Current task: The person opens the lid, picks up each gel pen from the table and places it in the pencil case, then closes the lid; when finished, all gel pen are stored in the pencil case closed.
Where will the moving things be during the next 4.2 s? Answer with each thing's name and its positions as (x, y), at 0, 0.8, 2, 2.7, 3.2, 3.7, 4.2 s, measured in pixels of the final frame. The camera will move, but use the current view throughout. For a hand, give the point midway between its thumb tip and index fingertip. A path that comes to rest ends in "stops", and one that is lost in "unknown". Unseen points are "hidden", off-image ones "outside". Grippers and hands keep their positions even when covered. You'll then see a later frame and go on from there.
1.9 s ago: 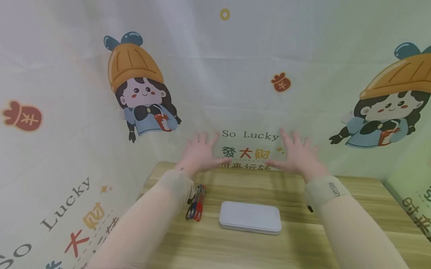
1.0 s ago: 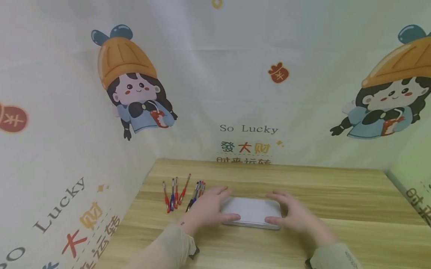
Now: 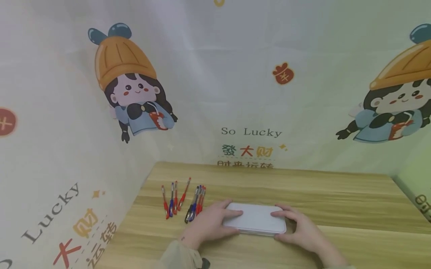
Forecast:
white pencil case: (255, 219) (256, 219) (252, 210) stops
red gel pen: (165, 203) (165, 203) (165, 203) (165, 203) (163, 200) (163, 200) (174, 193)
left hand: (235, 215) (234, 200) (207, 176) (165, 190) (164, 195) (164, 197) (173, 192)
right hand: (263, 219) (265, 210) (269, 207) stops

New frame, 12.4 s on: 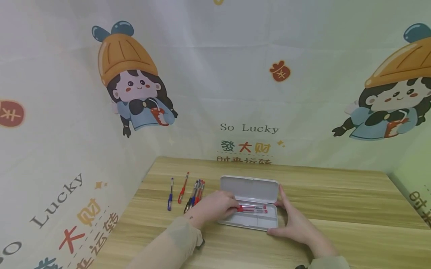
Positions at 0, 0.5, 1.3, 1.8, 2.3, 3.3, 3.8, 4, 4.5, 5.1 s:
blue gel pen: (170, 194) (170, 194) (170, 194) (170, 194) (170, 194) (172, 192) (187, 182) (196, 178) (220, 181) (242, 194)
left hand: (232, 204) (231, 203) (214, 183) (189, 176) (174, 181) (171, 191) (184, 183) (193, 181) (213, 183) (231, 193)

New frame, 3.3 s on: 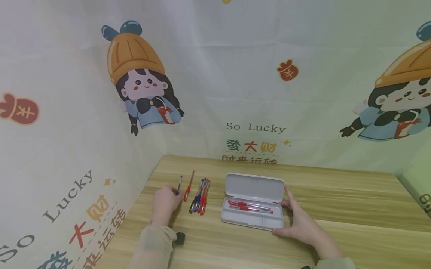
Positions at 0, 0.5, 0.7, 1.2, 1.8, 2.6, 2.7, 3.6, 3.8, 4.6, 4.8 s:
blue gel pen: (178, 190) (193, 180) (203, 177) (226, 180) (248, 193) (253, 207) (252, 209) (249, 211) stops
left hand: (176, 189) (190, 181) (198, 179) (218, 182) (236, 192) (239, 201) (239, 201) (206, 175) (197, 174) (187, 182) (186, 184)

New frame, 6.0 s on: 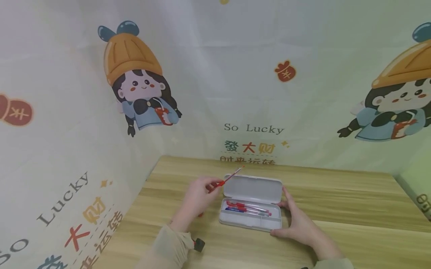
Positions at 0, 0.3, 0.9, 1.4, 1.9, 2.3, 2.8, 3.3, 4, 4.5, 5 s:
red gel pen: (225, 180) (241, 192) (249, 208) stops
black gel pen: (194, 197) (194, 197) (194, 197) (194, 197) (194, 197) (194, 197) (194, 197) (194, 197) (190, 192) (195, 185) (213, 181)
left hand: (217, 182) (229, 192) (235, 202) (234, 203) (225, 188) (207, 178) (196, 181) (191, 188) (187, 189) (192, 183) (210, 180)

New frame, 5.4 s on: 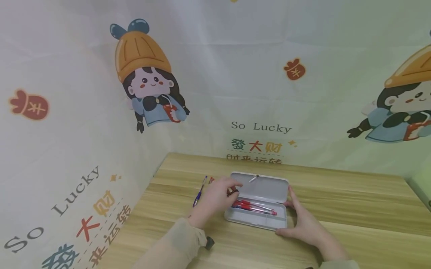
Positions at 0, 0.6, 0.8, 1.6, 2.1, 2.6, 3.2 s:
black gel pen: (242, 187) (258, 203) (258, 206) (254, 210) stops
left hand: (234, 186) (247, 199) (247, 201) (233, 183) (206, 175) (199, 182) (196, 186)

